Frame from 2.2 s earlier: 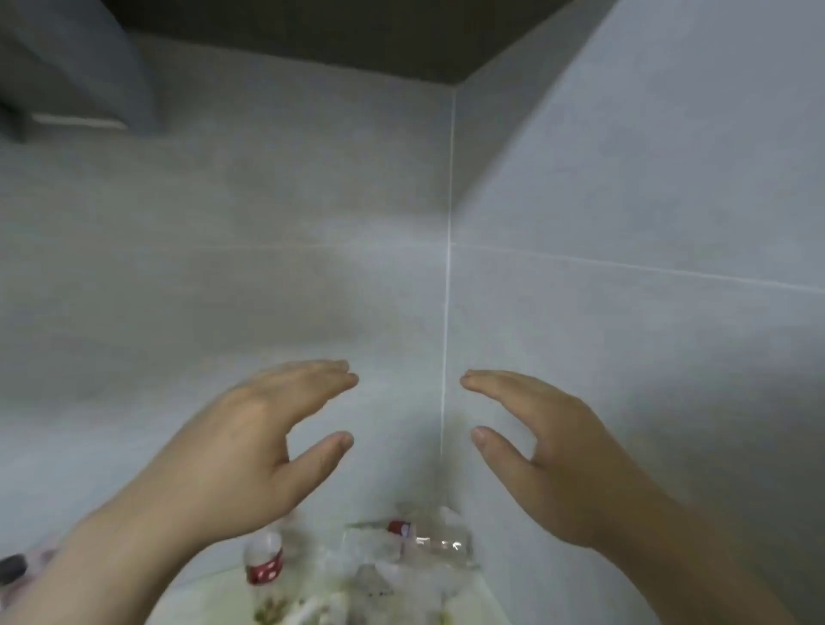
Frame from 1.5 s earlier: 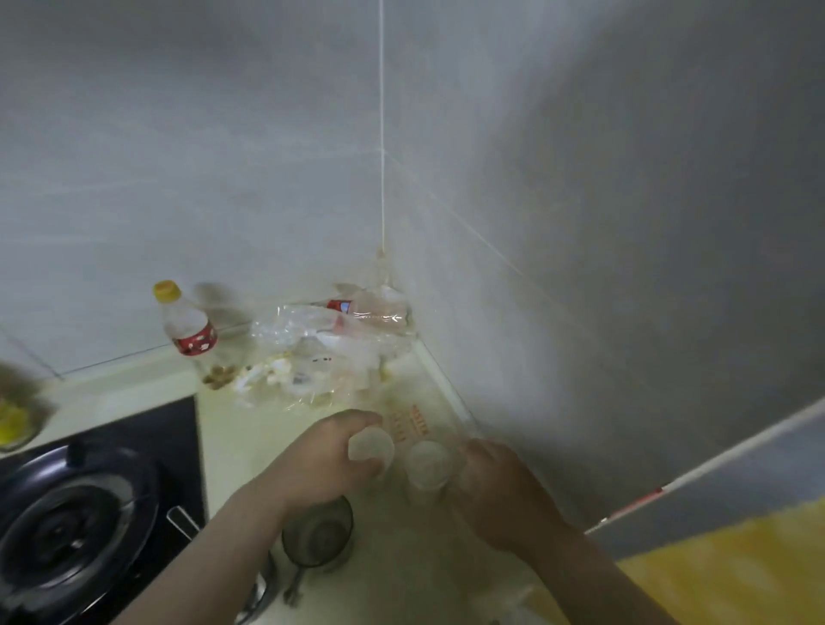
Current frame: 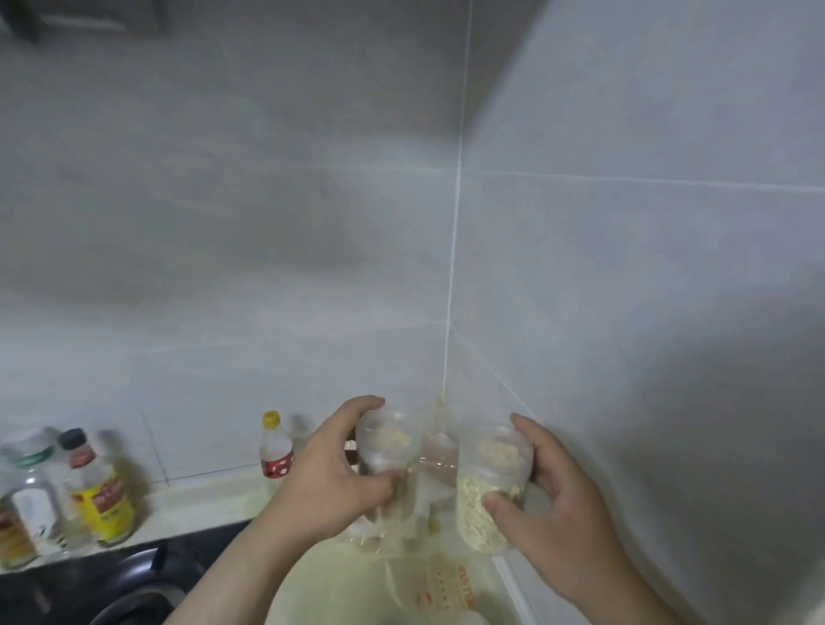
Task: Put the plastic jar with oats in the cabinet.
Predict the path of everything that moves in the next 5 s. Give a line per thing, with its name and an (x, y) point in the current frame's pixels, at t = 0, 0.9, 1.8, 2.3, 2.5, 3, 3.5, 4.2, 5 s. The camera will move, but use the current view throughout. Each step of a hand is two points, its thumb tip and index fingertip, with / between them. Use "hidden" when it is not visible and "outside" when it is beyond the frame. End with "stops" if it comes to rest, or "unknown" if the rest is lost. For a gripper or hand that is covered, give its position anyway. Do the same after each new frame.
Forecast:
clear plastic jar of oats: (388, 461) hidden outside outside outside outside outside outside outside
clear plastic jar of oats: (491, 490) outside outside outside outside outside outside outside outside

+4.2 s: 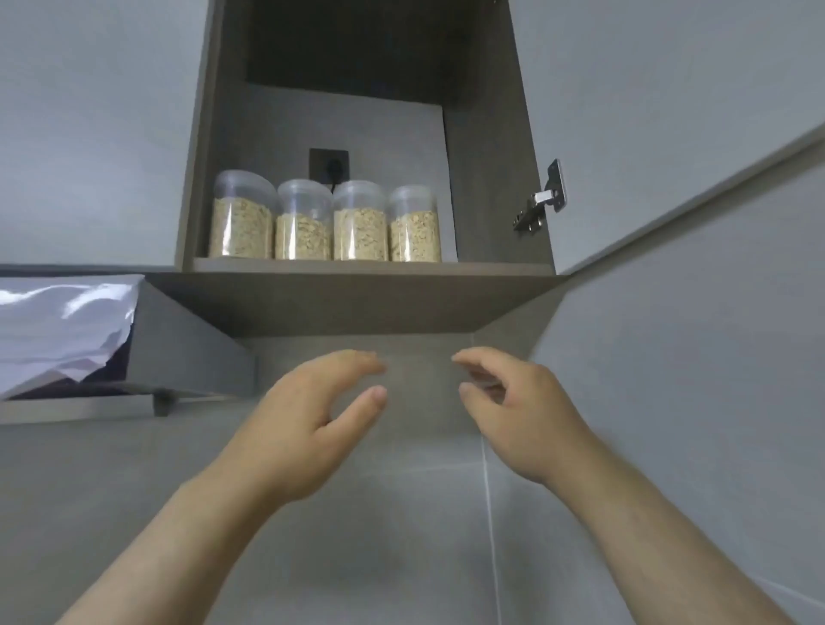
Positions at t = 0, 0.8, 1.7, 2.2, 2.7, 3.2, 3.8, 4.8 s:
clear plastic jar of oats: hidden outside outside outside outside (479, 499) (478, 254) (471, 218)
left hand: (383, 394)/(391, 353) outside outside outside outside (346, 426)/(347, 384) (354, 283)/(358, 263) (361, 277)/(356, 266)
right hand: (461, 383)/(446, 357) outside outside outside outside (487, 512)/(475, 409) (475, 212)/(491, 190) (480, 224)/(482, 165)

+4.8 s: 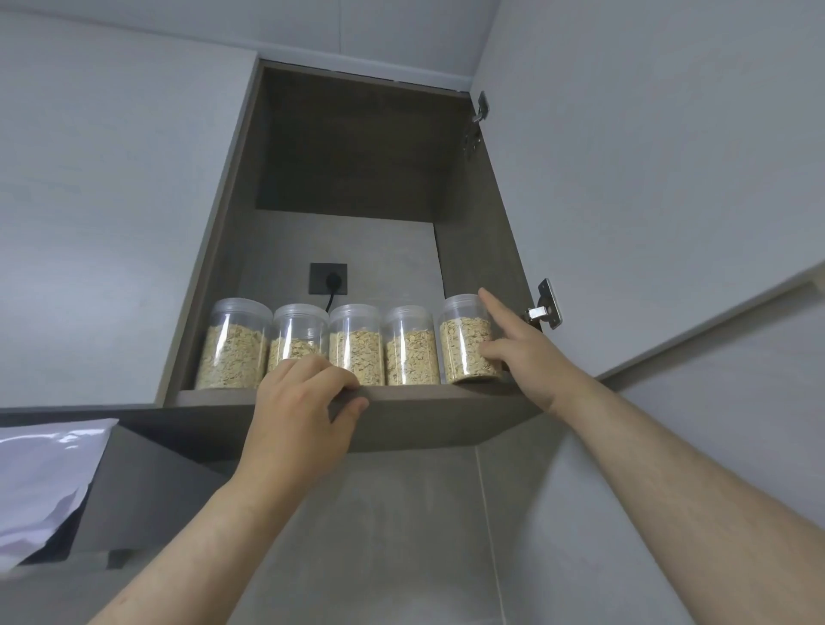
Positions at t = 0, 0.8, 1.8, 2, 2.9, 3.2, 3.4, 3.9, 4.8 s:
light gray cabinet door: (664, 161) (664, 161) (664, 161) (664, 161) outside outside (450, 41) (371, 159) (376, 220)
left hand: (356, 404)/(350, 393) (356, 403)/(351, 393) (375, 417)/(383, 409) (430, 381)/(436, 372) unknown
right hand: (477, 346)/(475, 288) (468, 363)/(469, 302) (591, 392)/(567, 358) (763, 294)/(753, 264) outside (664, 44)/(551, 6) (476, 155)/(441, 132) (355, 319)/(369, 265) (350, 375)/(371, 320)

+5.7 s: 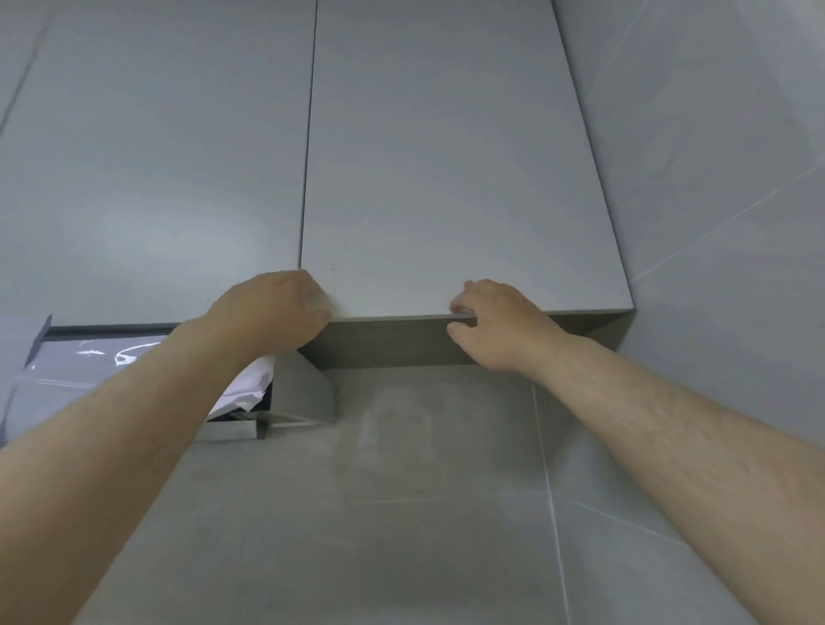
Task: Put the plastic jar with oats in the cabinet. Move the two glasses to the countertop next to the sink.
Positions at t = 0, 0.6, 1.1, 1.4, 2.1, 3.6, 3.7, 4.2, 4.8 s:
light gray cabinet door: (451, 148) (486, 217) hidden hidden hidden hidden hidden hidden hidden
left hand: (322, 308)/(315, 301) (387, 566)/(388, 491) outside unknown
right hand: (454, 319)/(448, 310) (524, 590)/(498, 544) outside outside unknown

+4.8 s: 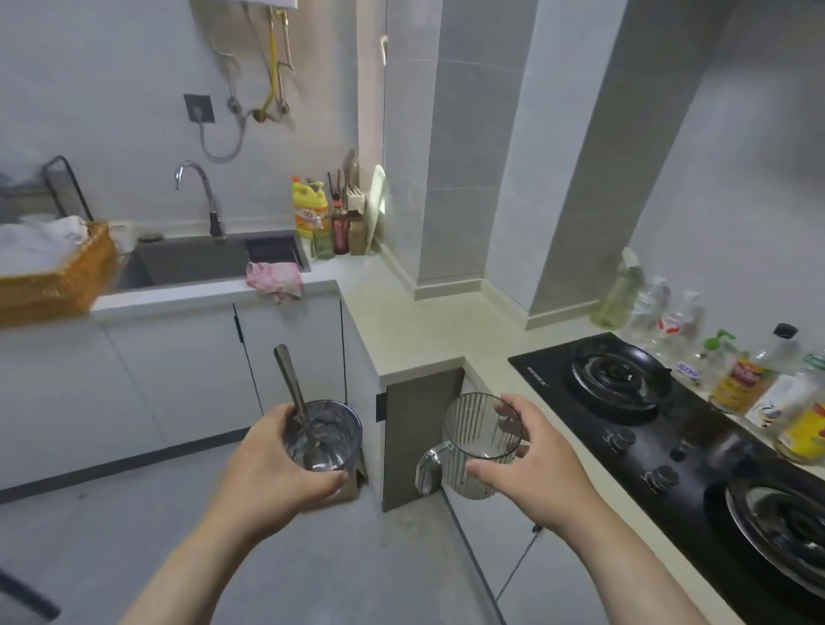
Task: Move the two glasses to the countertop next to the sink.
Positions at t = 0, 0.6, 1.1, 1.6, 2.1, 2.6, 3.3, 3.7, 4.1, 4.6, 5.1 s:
textured glass with a spoon: (322, 439) (252, 358) (238, 305) (207, 263) (246, 239) (294, 228) (358, 242) (371, 250) (377, 250) stops
ribbed gray glass mug: (478, 443) (366, 360) (326, 307) (282, 272) (308, 254) (347, 251) (379, 266) (386, 270) stops
left hand: (345, 477)/(323, 422) (277, 375)/(245, 338) (261, 311)/(227, 289) (220, 269)/(200, 250) (252, 240)/(239, 224) (298, 229)/(291, 211) (352, 243)/(357, 234) (363, 250)/(370, 242) (369, 250)/(376, 240) (370, 250)/(376, 243) (347, 224)/(354, 226)
right hand: (464, 464)/(494, 391) (351, 364)/(375, 316) (315, 306)/(325, 274) (260, 268)/(287, 247) (288, 250)/(312, 230) (328, 240)/(354, 231) (361, 254)/(384, 249) (369, 257)/(393, 256) (370, 255)/(391, 253) (377, 250)/(395, 246) (366, 237)/(373, 235)

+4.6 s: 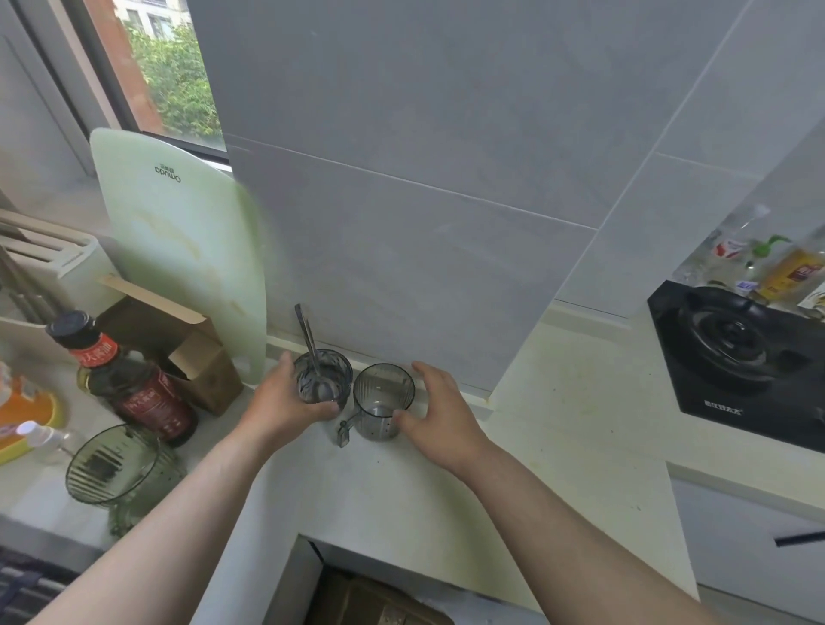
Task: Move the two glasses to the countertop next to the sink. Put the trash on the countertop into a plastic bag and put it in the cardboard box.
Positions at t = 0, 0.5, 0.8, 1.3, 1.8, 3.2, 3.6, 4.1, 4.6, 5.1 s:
left hand: (342, 408)/(303, 366) (302, 438)/(303, 412) (327, 521)/(336, 489) outside outside outside outside outside outside outside
right hand: (395, 411)/(409, 364) (454, 450)/(446, 419) (537, 516)/(526, 484) outside outside outside outside outside outside outside

